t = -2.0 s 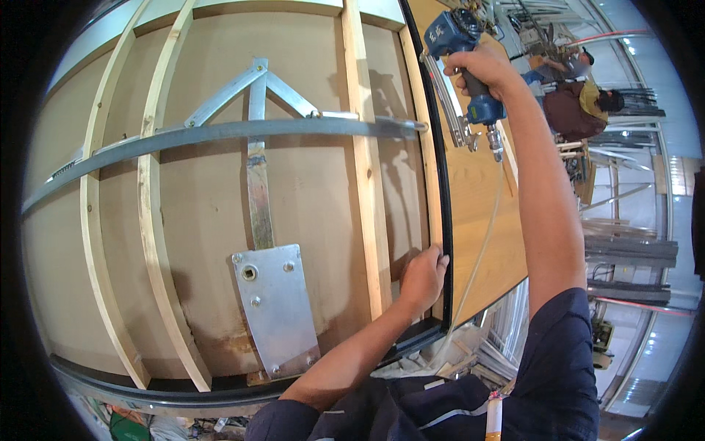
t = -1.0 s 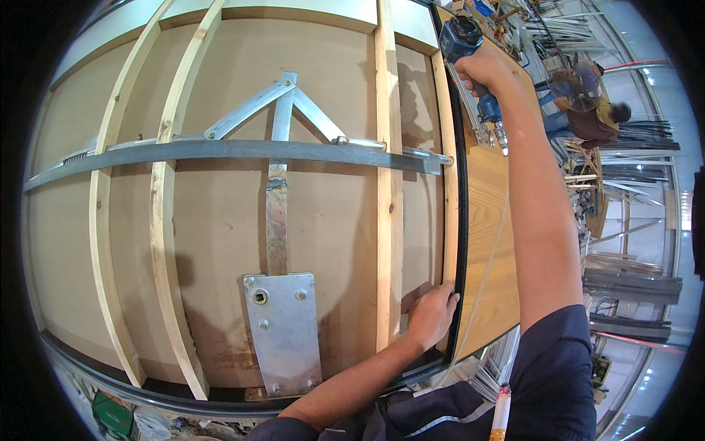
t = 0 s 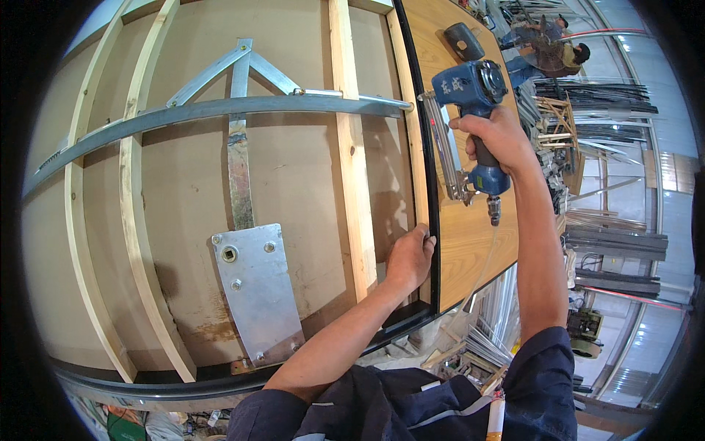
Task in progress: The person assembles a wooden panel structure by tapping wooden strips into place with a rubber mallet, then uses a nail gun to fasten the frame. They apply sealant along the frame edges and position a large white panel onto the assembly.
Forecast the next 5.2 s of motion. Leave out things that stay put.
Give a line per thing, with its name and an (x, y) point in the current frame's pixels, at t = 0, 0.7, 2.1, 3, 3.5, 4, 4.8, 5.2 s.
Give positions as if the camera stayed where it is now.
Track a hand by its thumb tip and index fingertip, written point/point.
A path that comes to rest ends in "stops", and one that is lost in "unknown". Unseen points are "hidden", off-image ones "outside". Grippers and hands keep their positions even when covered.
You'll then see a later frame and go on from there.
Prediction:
blue pneumatic nail gun: (468, 121) (466, 120) (466, 339) (453, 281) (461, 311) stops
black caulking gun: hidden hidden (224, 363) (224, 363) (224, 363) (225, 357) (234, 403) outside
left hand: (433, 239)/(424, 239) (434, 240)/(428, 240) (356, 385)/(348, 380) (290, 412)/(283, 410) (256, 415)/(257, 414) (232, 423)/(236, 420) (182, 370)/(190, 353) outside/(192, 429)
right hand: (458, 122)/(464, 132) (454, 121)/(460, 128) (478, 337)/(471, 327) (463, 287)/(457, 281) (376, 362)/(371, 356) (313, 326)/(327, 313) (323, 388)/(315, 371) outside/(316, 438)

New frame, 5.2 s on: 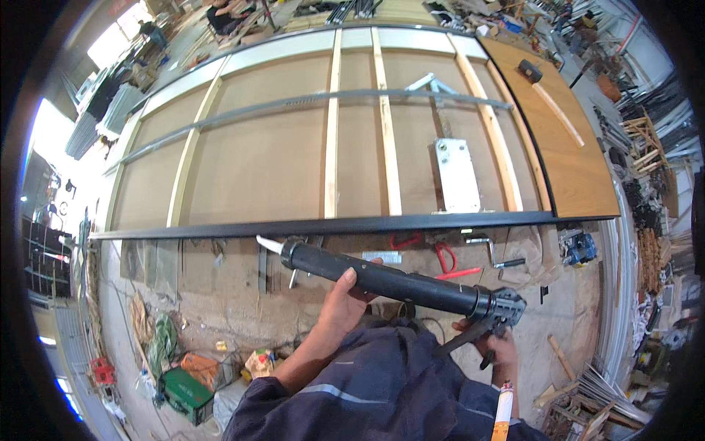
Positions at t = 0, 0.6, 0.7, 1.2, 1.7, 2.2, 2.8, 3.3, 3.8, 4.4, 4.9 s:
black caulking gun: (413, 289) (504, 89) (517, 67) (516, 47) (512, 40) (507, 37) (481, 21) (438, 14) (390, 10) (311, 16) (254, 27)
left hand: (347, 270)/(368, 264) (360, 199)/(355, 192) (327, 196)/(321, 191) (304, 201)/(296, 196) (299, 204)/(294, 200) (298, 205)/(293, 202) (299, 207)/(295, 202) (307, 208)/(298, 199) (316, 205)/(306, 193) (278, 209)/(268, 196) (247, 209)/(238, 200)
right hand: (493, 341)/(472, 313) (562, 199)/(546, 174) (562, 153)/(545, 135) (534, 69)/(523, 66) (530, 60)/(519, 59) (526, 55)/(518, 56) (503, 36)/(495, 41) (468, 23)/(463, 29) (425, 14)/(419, 22) (351, 10)/(348, 19) (272, 21)/(273, 30)

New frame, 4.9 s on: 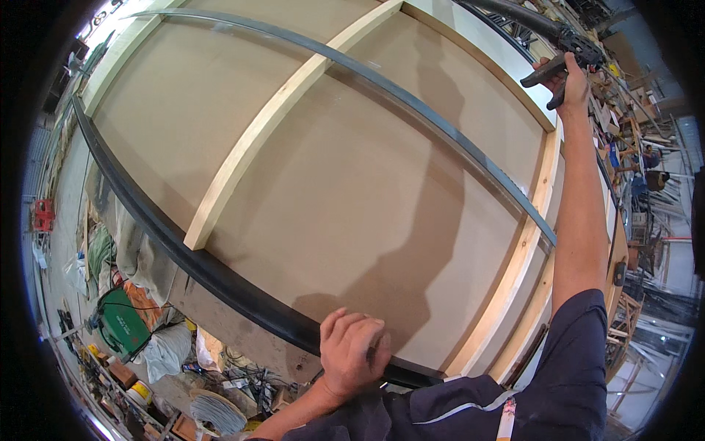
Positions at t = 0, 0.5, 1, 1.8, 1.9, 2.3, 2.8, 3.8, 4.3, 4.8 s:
black caulking gun: (538, 22) outside (503, 1) outside outside outside outside outside outside outside
left hand: (380, 335)/(380, 324) (396, 344)/(395, 330) (396, 346)/(391, 329) (156, 181)/(151, 168) (157, 186)/(149, 169) (156, 197)/(150, 178) (152, 195)/(145, 182) (153, 193)/(148, 182) (159, 182)/(155, 176) (160, 178)/(157, 175)
right hand: (567, 52)/(550, 56) (537, 24)/(519, 31) (539, 27)/(521, 32) outside outside outside outside outside outside outside/(487, 9)

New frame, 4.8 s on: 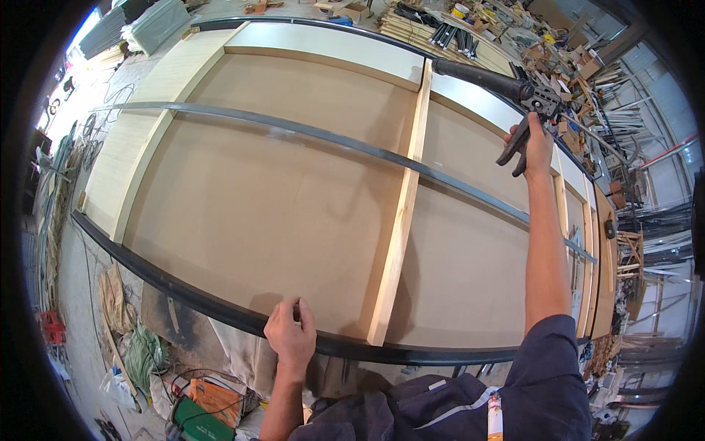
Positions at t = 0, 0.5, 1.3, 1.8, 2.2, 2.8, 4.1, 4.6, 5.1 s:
black caulking gun: (498, 84) (520, 130) (539, 258) (516, 300) (516, 333) (530, 358) (592, 196) (595, 241) (597, 277)
left hand: (302, 304)/(297, 302) (300, 300)/(296, 299) (412, 280)/(413, 275) (468, 230)/(477, 245) (470, 286)/(476, 293) (482, 343)/(478, 329) (499, 340)/(499, 339) stops
right hand: (532, 112)/(519, 125) (557, 173)/(545, 192) (574, 351)/(562, 324) (544, 381)/(531, 358) (556, 400)/(538, 389) (569, 383)/(543, 380) (595, 221)/(587, 221) (602, 278)/(594, 276) (609, 319)/(602, 312)

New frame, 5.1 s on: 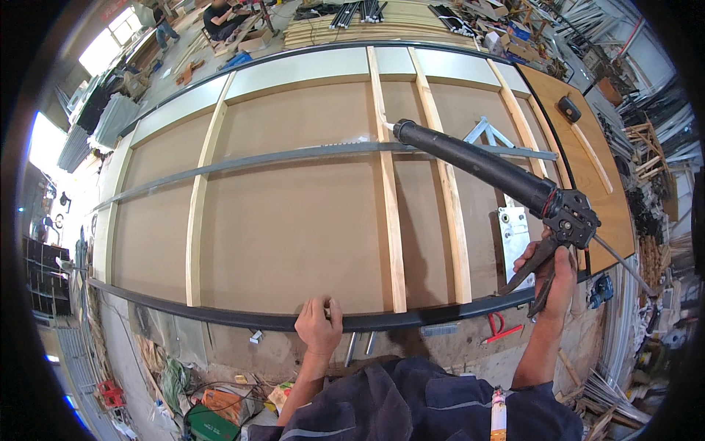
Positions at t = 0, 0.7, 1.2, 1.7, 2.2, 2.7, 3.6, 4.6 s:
black caulking gun: (496, 172) (484, 74) (488, 91) (524, 170) (566, 166) (560, 104) (585, 157) (599, 250)
left hand: (333, 302)/(328, 302) (331, 305)/(327, 303) (333, 305)/(328, 304) (338, 300)/(332, 299) (322, 291)/(317, 291) (306, 295)/(303, 299) (307, 292)/(302, 295) (321, 286)/(314, 286)
right hand: (562, 241)/(544, 231) (511, 102)/(496, 105) (524, 125)/(513, 135) (562, 233)/(549, 232) (595, 229)/(581, 220) (579, 130)/(566, 131) (604, 199)/(598, 202) (607, 307)/(599, 300)

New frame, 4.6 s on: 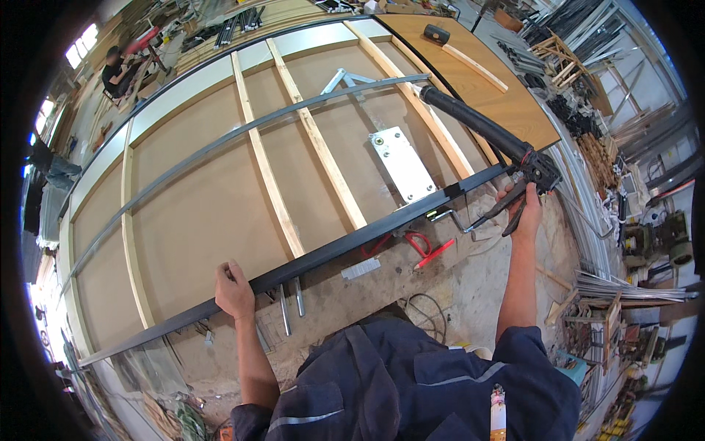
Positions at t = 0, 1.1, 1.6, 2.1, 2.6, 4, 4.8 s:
black caulking gun: (492, 132) (516, 167) (544, 210) (544, 219) (431, 159) (370, 187) (360, 244)
left hand: (232, 263)/(229, 267) (351, 259)/(348, 256) (499, 207)/(500, 218) (506, 177)/(512, 191) (371, 123)/(381, 135) (309, 157)/(324, 165) (287, 233)/(312, 234)
right hand: (532, 183)/(520, 180) (553, 222)/(541, 221) (583, 276)/(573, 271) (599, 298)/(587, 279) (505, 216)/(483, 208) (456, 246)/(440, 241) (500, 300)/(478, 271)

